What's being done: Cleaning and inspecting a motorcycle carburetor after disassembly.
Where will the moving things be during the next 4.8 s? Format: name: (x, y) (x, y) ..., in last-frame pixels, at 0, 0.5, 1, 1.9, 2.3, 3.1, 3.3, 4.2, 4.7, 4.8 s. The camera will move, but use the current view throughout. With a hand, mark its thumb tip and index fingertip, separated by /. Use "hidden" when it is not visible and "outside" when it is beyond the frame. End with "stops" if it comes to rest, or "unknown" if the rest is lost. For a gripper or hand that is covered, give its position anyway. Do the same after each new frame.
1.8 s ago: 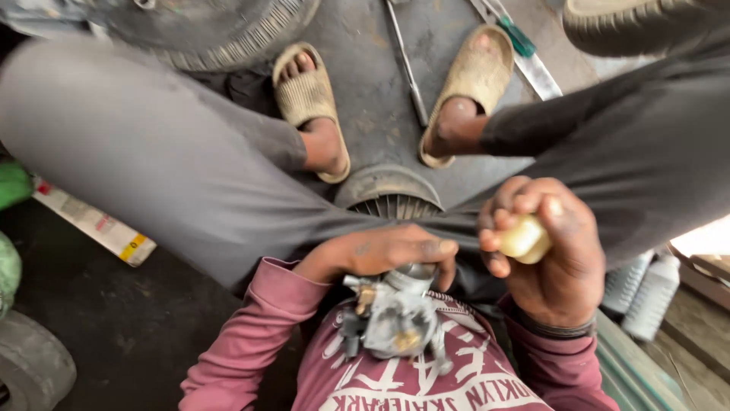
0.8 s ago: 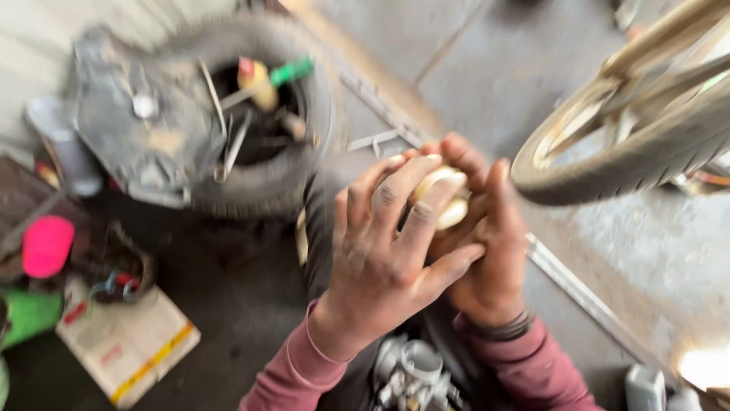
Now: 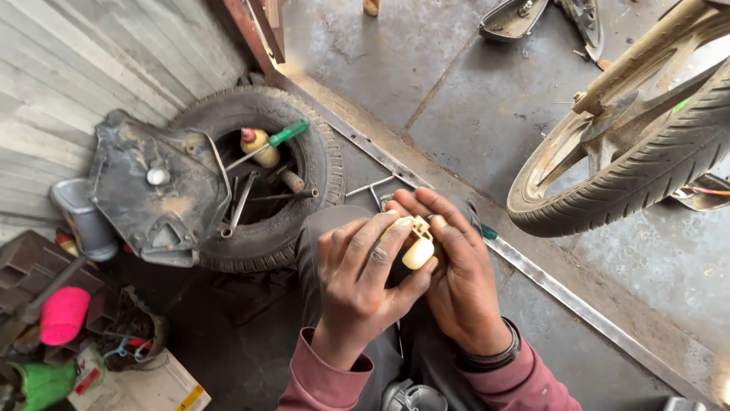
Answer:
cream plastic carburetor float: (415, 241) (372, 227) (394, 247) (392, 242) (395, 245) (403, 241) (398, 240) (408, 239) (419, 247) (417, 247)
left hand: (430, 253)/(403, 220) (335, 229)/(378, 202) (360, 227)/(399, 218) (412, 257)/(386, 210) (412, 258)/(391, 218) (419, 265)/(398, 212) (394, 252)/(407, 213) (424, 265)/(397, 209) (430, 274)/(398, 221) (429, 275)/(398, 222)
right hand: (442, 220)/(421, 190) (456, 229)/(444, 212) (419, 235)/(417, 224) (418, 231)/(421, 219) (418, 228)/(421, 216) (439, 218)/(438, 210) (429, 224)/(430, 216) (426, 230)/(429, 223) (443, 239)/(437, 231) (442, 239)/(436, 234)

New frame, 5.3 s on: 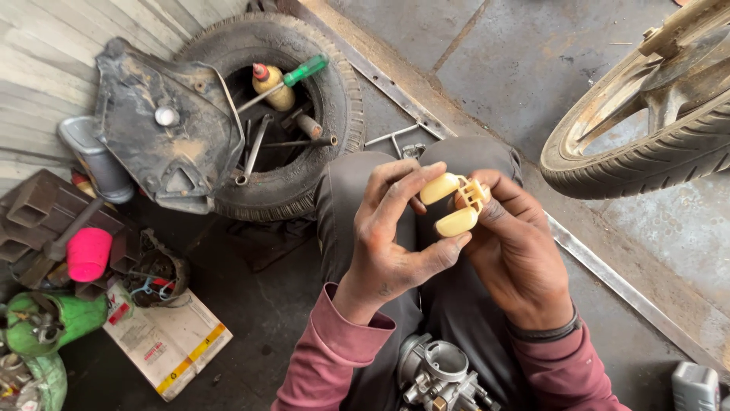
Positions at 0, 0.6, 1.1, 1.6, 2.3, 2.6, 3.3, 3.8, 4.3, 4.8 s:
silver metal carburetor body: (440, 376) (440, 376) (440, 376) (440, 376) (440, 376) (440, 376) (440, 376) (435, 365) (421, 360) (416, 311)
cream plastic carburetor float: (454, 203) (454, 212) (456, 216) (450, 220) (454, 221) (454, 220) (460, 214) (485, 226) (485, 249) (486, 229)
left hand: (467, 236)/(437, 169) (460, 238)/(444, 174) (461, 241)/(447, 178) (461, 246)/(426, 174) (453, 247)/(441, 190) (453, 247)/(447, 187) (449, 246)/(426, 176) (439, 396)/(397, 340) (409, 389)/(389, 346) (399, 325)/(397, 285)
right hand: (485, 196)/(471, 190) (482, 210)/(445, 196) (483, 205)/(448, 200) (486, 208)/(448, 200) (479, 238)/(486, 205) (479, 241)/(484, 207) (485, 236)/(491, 207) (501, 249)/(509, 228) (507, 273)/(522, 250) (517, 245)/(525, 224)

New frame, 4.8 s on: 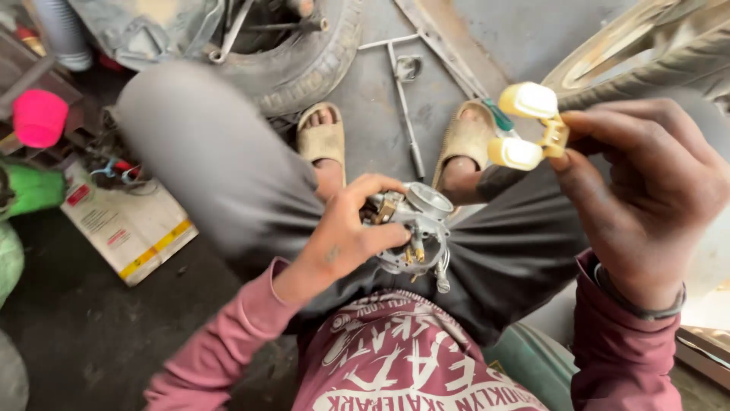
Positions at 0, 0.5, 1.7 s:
silver metal carburetor body: (411, 228) (432, 103) (434, 310)
cream plastic carburetor float: (528, 127) (514, 67) (481, 52)
left hand: (401, 234)/(401, 194) (418, 79)/(427, 74) (449, 306)/(454, 258)
right hand: (560, 147)/(580, 121) (555, 81)/(564, 37) (515, 69)/(522, 31)

